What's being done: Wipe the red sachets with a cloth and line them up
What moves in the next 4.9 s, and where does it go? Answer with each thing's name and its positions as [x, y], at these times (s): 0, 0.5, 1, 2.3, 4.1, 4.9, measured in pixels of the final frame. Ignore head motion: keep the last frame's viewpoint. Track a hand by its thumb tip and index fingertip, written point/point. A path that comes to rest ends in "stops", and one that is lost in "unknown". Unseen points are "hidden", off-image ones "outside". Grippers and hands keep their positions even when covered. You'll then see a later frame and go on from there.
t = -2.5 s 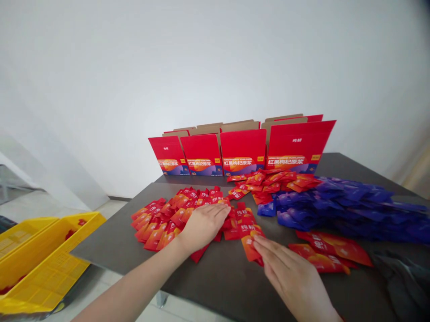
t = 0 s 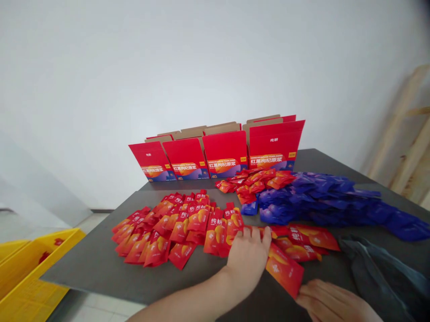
bunch of red sachets: [279, 265] [273, 278] [247, 274] [265, 270] [251, 255] [213, 236]
red sachet: [282, 233] [282, 233] [282, 233] [282, 233] [282, 233] [256, 234]
left hand: [260, 244]/[267, 230] [255, 286]/[254, 244] [243, 283]/[246, 266] [249, 261]/[261, 250] [236, 238]/[246, 236] [222, 244]/[220, 213]

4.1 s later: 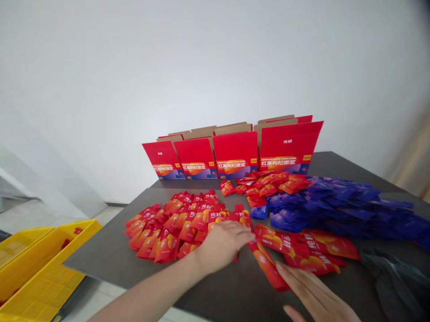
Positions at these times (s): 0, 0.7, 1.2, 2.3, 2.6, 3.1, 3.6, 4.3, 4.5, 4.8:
bunch of red sachets: [267, 263] [228, 246] stops
red sachet: [273, 239] [266, 238] [260, 254] [219, 229] [219, 229] [219, 229] hidden hidden hidden hidden
red sachet: [316, 263] [316, 263] [316, 263] [297, 261] [287, 276] [274, 269] [216, 231] [205, 226] [205, 226] hidden
red sachet: [334, 245] [334, 245] [334, 245] [334, 245] [334, 245] [334, 245] [307, 246] [270, 242] [267, 266] [264, 237]
left hand: [245, 241]/[256, 239] [231, 245]/[229, 214] [262, 269]/[267, 243] [209, 236]/[213, 223] [264, 294]/[268, 255] [277, 291]/[292, 288] [210, 233]/[224, 231] [252, 259]/[251, 223] [260, 251]/[259, 239] [220, 220]/[220, 217]
right hand: [288, 300]/[273, 270] [273, 255]/[269, 239] [281, 260]/[266, 248] [312, 275]/[294, 260] [297, 280]/[277, 268] [308, 265]/[291, 243] [323, 266]/[310, 248] [284, 251]/[273, 247] [274, 264]/[269, 274] [273, 246]/[261, 234]

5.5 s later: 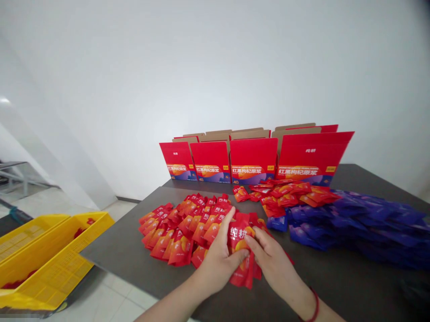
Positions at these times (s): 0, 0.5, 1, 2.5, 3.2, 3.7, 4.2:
red sachet: [241, 246] [253, 264] [236, 241] [240, 239] [240, 239] [240, 239] hidden
red sachet: [241, 193] [241, 193] [241, 193] hidden [289, 242] [290, 266] [264, 243]
left hand: [246, 248]/[232, 211] [263, 271]/[249, 224] [240, 235]/[246, 219] unknown
right hand: [246, 235]/[241, 239] [262, 250]/[266, 261] [270, 250]/[269, 242] [264, 259]/[261, 237] [289, 234]/[280, 233] [287, 223]/[285, 226] [253, 216]/[254, 210]

